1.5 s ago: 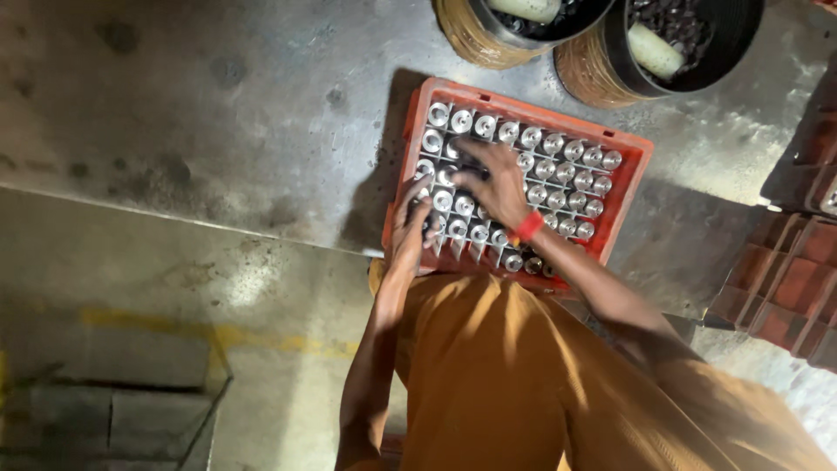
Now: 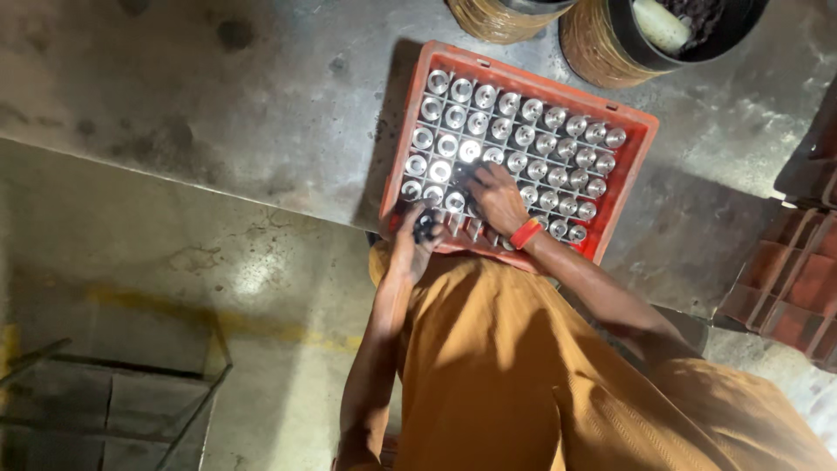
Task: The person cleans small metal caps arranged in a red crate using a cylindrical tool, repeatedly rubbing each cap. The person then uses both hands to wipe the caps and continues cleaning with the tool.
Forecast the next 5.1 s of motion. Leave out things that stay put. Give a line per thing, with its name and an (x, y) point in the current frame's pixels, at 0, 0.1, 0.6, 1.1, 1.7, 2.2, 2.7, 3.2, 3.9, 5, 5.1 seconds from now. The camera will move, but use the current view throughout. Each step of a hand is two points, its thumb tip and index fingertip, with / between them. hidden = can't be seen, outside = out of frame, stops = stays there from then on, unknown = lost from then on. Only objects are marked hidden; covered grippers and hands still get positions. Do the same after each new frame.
handful of small black caps: (425, 228) (428, 225) (448, 228) (418, 213) (433, 212) (433, 204) (438, 209) (442, 211) (432, 231) (404, 252) (393, 247)
left hand: (418, 208)/(426, 205) (424, 214)/(431, 207) (443, 201)/(440, 197) (427, 193)/(431, 200) (434, 184)/(447, 184) (444, 182)/(443, 175) (432, 188)/(435, 182) (442, 192)/(444, 173) (427, 210)/(440, 201) (398, 222)/(407, 222) (386, 219)/(394, 215)
right hand: (476, 197)/(467, 181) (471, 199)/(458, 178) (454, 218)/(450, 207) (478, 174)/(467, 152) (482, 159)/(483, 149) (475, 159)/(480, 131) (481, 117)/(484, 104) (472, 183)/(463, 168) (483, 201)/(478, 184) (554, 87)/(550, 79) outside

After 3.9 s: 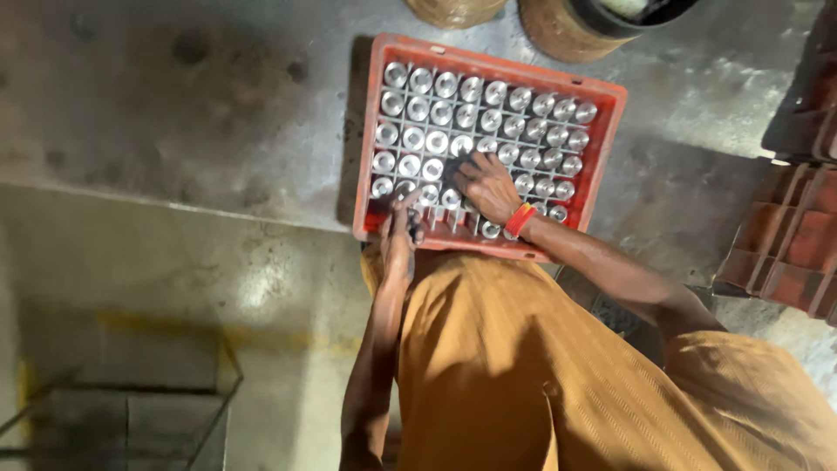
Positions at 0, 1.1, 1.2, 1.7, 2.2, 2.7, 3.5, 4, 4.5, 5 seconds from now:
handful of small black caps: (413, 225) (385, 249) (373, 245) (372, 226) (378, 216) (446, 215) (421, 207) (443, 206) (416, 205) (447, 219)
left hand: (406, 205)/(419, 194) (376, 220)/(386, 219) (362, 217)/(372, 213) (358, 198)/(365, 197) (365, 191)/(375, 188) (433, 188)/(455, 180) (408, 181)/(425, 178) (437, 177)/(444, 172) (409, 180)/(417, 181) (441, 192)/(448, 191)
right hand: (463, 190)/(456, 173) (515, 66)/(510, 58) outside unknown

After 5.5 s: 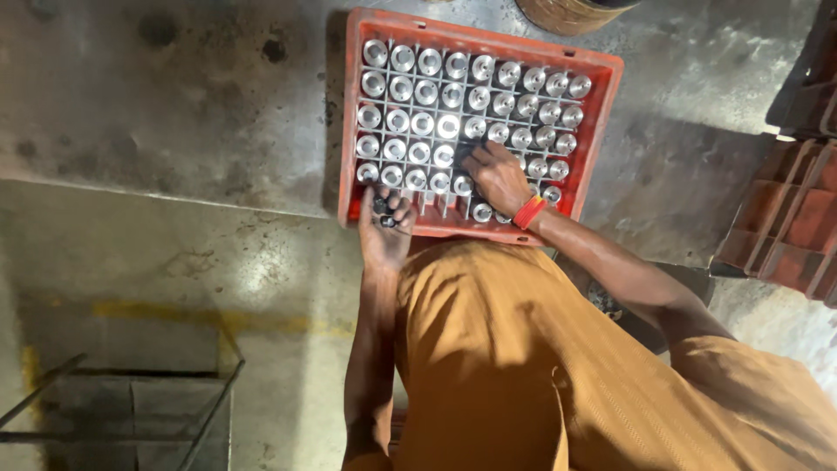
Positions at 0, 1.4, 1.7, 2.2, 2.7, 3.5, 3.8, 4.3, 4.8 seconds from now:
handful of small black caps: (385, 212) (340, 288) (364, 256) (402, 268) (405, 201) (398, 193) (412, 197) (403, 207) (420, 205)
left hand: (367, 191)/(382, 196) (320, 275)/(338, 273) (345, 242)/(362, 238) (382, 254)/(399, 248) (400, 180)/(416, 167) (392, 172)/(405, 166) (402, 172)/(420, 162) (396, 183)/(410, 178) (416, 182)/(421, 163)
right hand: (478, 177)/(465, 162) (431, 263)/(415, 253) (452, 267)/(451, 253) (477, 128)/(473, 116) (460, 142)/(460, 127) (486, 123)/(472, 105) (467, 132)/(469, 100) (482, 90)/(478, 80) (472, 122)/(476, 106)

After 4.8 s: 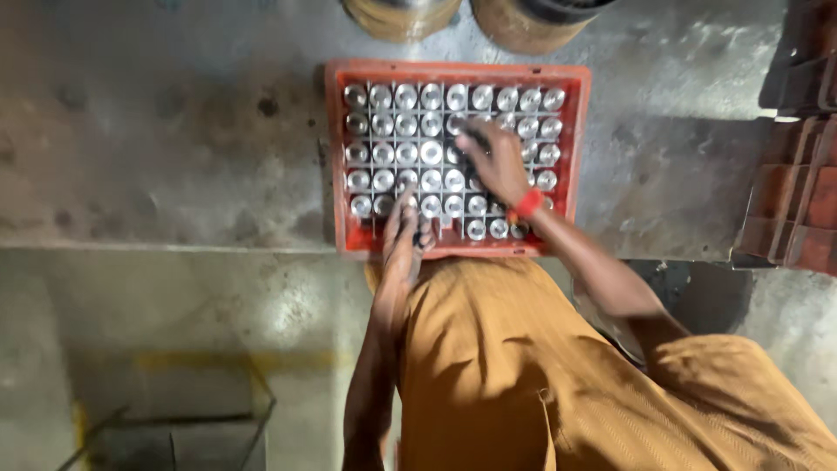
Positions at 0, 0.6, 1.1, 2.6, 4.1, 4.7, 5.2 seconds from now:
handful of small black caps: (420, 232) (421, 231) (427, 231) (414, 234) (456, 233) (436, 240) (433, 246)
left hand: (413, 210)/(416, 191) (412, 211)/(423, 209) (424, 206)/(440, 201) (402, 215)/(410, 209) (462, 227)/(459, 219) (426, 213)/(439, 216) (427, 217)/(438, 215)
right hand: (458, 146)/(461, 131) (486, 198)/(487, 185) (475, 190)/(486, 171) (484, 135)/(479, 122) (465, 244)/(459, 222) (495, 197)/(495, 174) (506, 174)/(507, 158)

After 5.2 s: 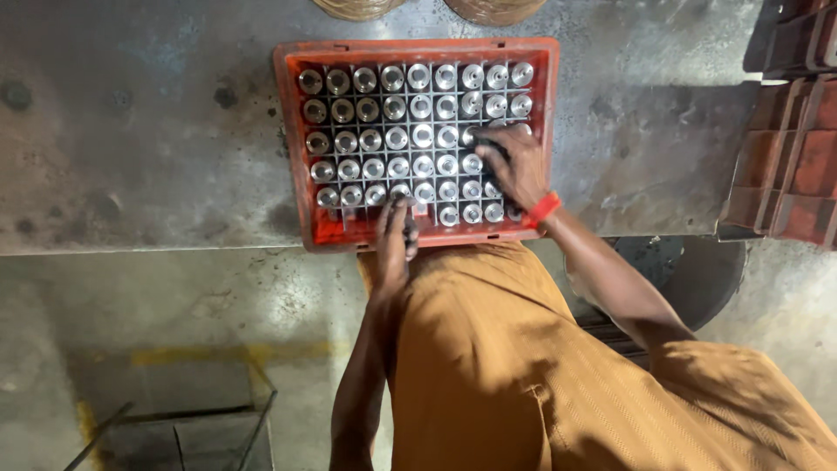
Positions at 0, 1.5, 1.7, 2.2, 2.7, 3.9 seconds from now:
handful of small black caps: (409, 232) outside outside (429, 164) (395, 178) (405, 181)
left hand: (401, 203)/(414, 200) outside outside (438, 142)/(445, 141) (379, 166)/(391, 161) (396, 161)/(411, 156)
right hand: (479, 154)/(479, 137) (505, 144)/(505, 127) (505, 138)/(505, 124) (461, 171)/(459, 147) (482, 105)/(481, 95) (480, 88)/(477, 74)

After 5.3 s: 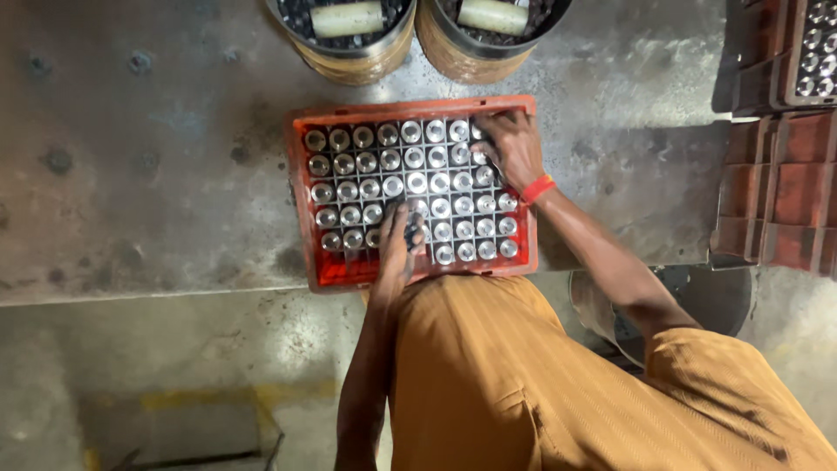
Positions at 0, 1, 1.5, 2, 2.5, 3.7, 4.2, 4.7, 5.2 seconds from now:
handful of small black caps: (413, 229) (420, 238) (432, 242) (452, 239) (431, 248) (453, 245) (441, 249) (455, 244) (428, 244)
left hand: (403, 207)/(415, 203) (411, 213)/(422, 205) (421, 217)/(432, 217) (453, 228)/(454, 208) (426, 226)/(435, 220) (453, 234)/(459, 224) (438, 228)/(448, 234) (456, 224)/(456, 223) (423, 225)/(433, 228)
right hand: (477, 146)/(478, 127) (481, 165)/(480, 151) (492, 186)/(488, 174) (467, 221)/(463, 207) (485, 218)/(479, 206) (469, 238)/(465, 219) (503, 213)/(501, 204) (470, 238)/(470, 227) (507, 161)/(503, 150)

